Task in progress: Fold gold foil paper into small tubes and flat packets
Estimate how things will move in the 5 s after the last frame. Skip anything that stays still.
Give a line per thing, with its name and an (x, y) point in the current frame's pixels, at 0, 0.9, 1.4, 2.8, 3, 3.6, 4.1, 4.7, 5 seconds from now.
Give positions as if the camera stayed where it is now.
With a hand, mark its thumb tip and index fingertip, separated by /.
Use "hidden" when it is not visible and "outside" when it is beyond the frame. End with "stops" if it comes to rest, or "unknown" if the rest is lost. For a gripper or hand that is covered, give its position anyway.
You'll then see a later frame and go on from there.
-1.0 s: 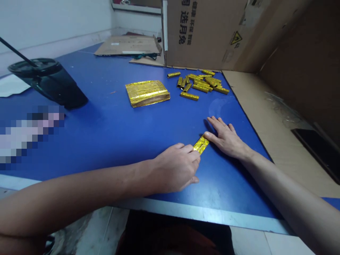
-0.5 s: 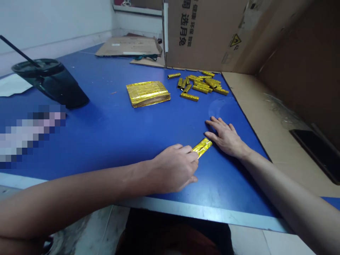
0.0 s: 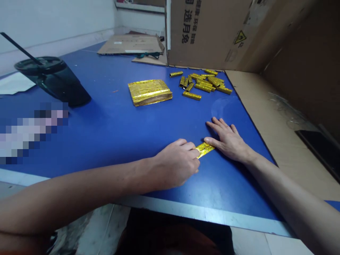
folded gold foil sheet: (202, 149) (201, 150) (202, 148) (198, 146) (197, 146) (196, 146) (194, 144) (203, 133) (203, 126)
left hand: (197, 171)/(193, 167) (196, 167)/(198, 162) (195, 165)/(195, 163) (188, 152)/(190, 151) (188, 153)/(185, 151) (188, 144)/(181, 146) (187, 147)/(182, 144) (202, 124)/(199, 122) (215, 137)/(211, 134)
right hand: (204, 138)/(207, 123) (202, 141)/(205, 125) (206, 137)/(205, 125) (207, 144)/(206, 148) (207, 145)/(206, 148) (205, 142)/(208, 144) (205, 141)/(204, 139) (204, 143)/(215, 150) (206, 143)/(206, 151)

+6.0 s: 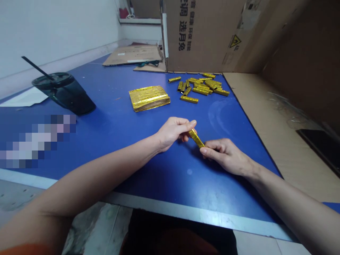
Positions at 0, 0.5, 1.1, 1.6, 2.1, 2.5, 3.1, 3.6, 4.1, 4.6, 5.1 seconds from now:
folded gold foil sheet: (196, 138) (204, 139) (203, 146) (202, 150) (203, 145) (201, 140) (199, 135) (200, 135) (201, 139) (202, 144) (202, 139)
left hand: (200, 124)/(193, 134) (201, 140)/(186, 151) (200, 144)/(195, 153) (201, 150)/(197, 158) (201, 143)/(196, 151) (199, 134)/(191, 144) (192, 131)/(194, 131) (195, 128)/(195, 127) (201, 150)/(195, 154) (200, 145)/(196, 152) (199, 137)/(193, 146)
right hand: (200, 150)/(211, 161) (214, 132)/(219, 143) (205, 143)/(214, 154) (202, 149)/(214, 159) (208, 140)/(218, 155) (210, 137)/(217, 151) (207, 138)/(210, 151) (209, 138)/(215, 150) (202, 148)/(216, 157) (204, 145)/(218, 153) (209, 136)/(217, 150)

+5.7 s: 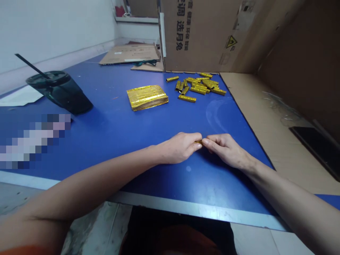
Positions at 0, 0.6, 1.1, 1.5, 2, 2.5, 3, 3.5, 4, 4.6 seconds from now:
folded gold foil sheet: (200, 142) (200, 139) (200, 136) (199, 131) (198, 141) (200, 137) (199, 131) (201, 140) (200, 142) (200, 145)
left hand: (201, 145)/(195, 151) (200, 145)/(196, 151) (196, 132)/(191, 140) (191, 122)/(186, 137) (198, 142)/(197, 146) (196, 133)/(191, 141) (190, 123)/(187, 130) (199, 142)/(199, 142) (197, 142)/(196, 149) (198, 141)/(194, 150)
right hand: (202, 142)/(215, 152) (203, 140)/(212, 154) (209, 131)/(217, 148) (207, 138)/(216, 145) (201, 144)/(210, 153) (201, 143)/(212, 153) (208, 135)/(215, 150) (202, 143)/(213, 151) (203, 140)/(209, 152) (204, 138)/(210, 152)

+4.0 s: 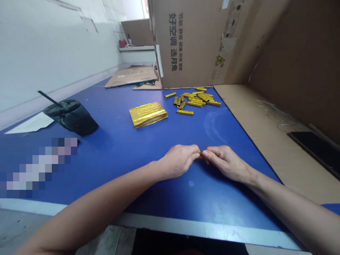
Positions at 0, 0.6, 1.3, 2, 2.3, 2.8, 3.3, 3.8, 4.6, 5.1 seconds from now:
folded gold foil sheet: (201, 154) (201, 158) (198, 145) (199, 152) (198, 146) (197, 135) (197, 143) (199, 153) (200, 149) (200, 154)
left hand: (197, 155)/(197, 162) (198, 154)/(196, 163) (191, 137)/(190, 146) (199, 154)/(197, 160) (192, 141)/(189, 147) (186, 131)/(183, 137) (190, 138)/(189, 142) (197, 152)/(199, 158) (196, 150)/(196, 157) (200, 158)/(198, 166)
right hand: (203, 152)/(211, 164) (204, 150)/(212, 164) (207, 147)/(213, 157) (201, 156)/(208, 167) (203, 149)/(211, 161) (213, 136)/(211, 156) (205, 146)/(209, 152) (201, 155)/(210, 164) (205, 149)/(213, 161) (202, 155)/(214, 166)

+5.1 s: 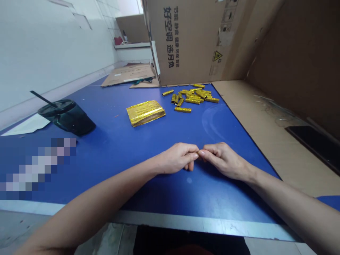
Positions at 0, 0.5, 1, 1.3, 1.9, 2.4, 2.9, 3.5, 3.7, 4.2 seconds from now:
folded gold foil sheet: (198, 152) (198, 147) (196, 140) (197, 145) (195, 146) (194, 146) (200, 151) (198, 146) (199, 153) (197, 150)
left hand: (198, 155)/(196, 163) (194, 147)/(192, 155) (190, 135)/(186, 144) (190, 139)/(186, 149) (189, 139)/(183, 150) (187, 143)/(191, 144) (199, 150)/(196, 155) (193, 142)/(187, 150) (194, 153)/(189, 162) (194, 152)/(193, 160)
right hand: (200, 152)/(212, 162) (205, 143)/(213, 156) (208, 138)/(211, 152) (205, 142)/(207, 152) (201, 147)/(206, 158) (200, 150)/(201, 155) (197, 155)/(202, 163) (200, 150)/(211, 159) (197, 157)/(210, 163) (199, 152)/(212, 160)

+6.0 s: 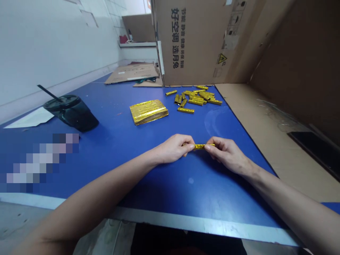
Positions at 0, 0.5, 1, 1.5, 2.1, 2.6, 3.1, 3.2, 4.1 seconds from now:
folded gold foil sheet: (199, 147) (200, 152) (198, 147) (202, 151) (204, 148) (198, 148) (199, 155) (199, 156) (204, 159)
left hand: (196, 147)/(193, 152) (198, 152)/(197, 158) (195, 141)/(193, 151) (199, 152)/(197, 157) (200, 150)/(199, 151) (198, 146)/(197, 151) (204, 156)/(203, 147) (203, 159)/(203, 148) (200, 155)/(204, 146)
right hand: (205, 147)/(210, 154) (202, 153)/(212, 162) (206, 149)/(202, 151) (201, 154)/(212, 163) (210, 138)/(214, 153) (208, 141)/(210, 140) (207, 143)/(211, 144) stops

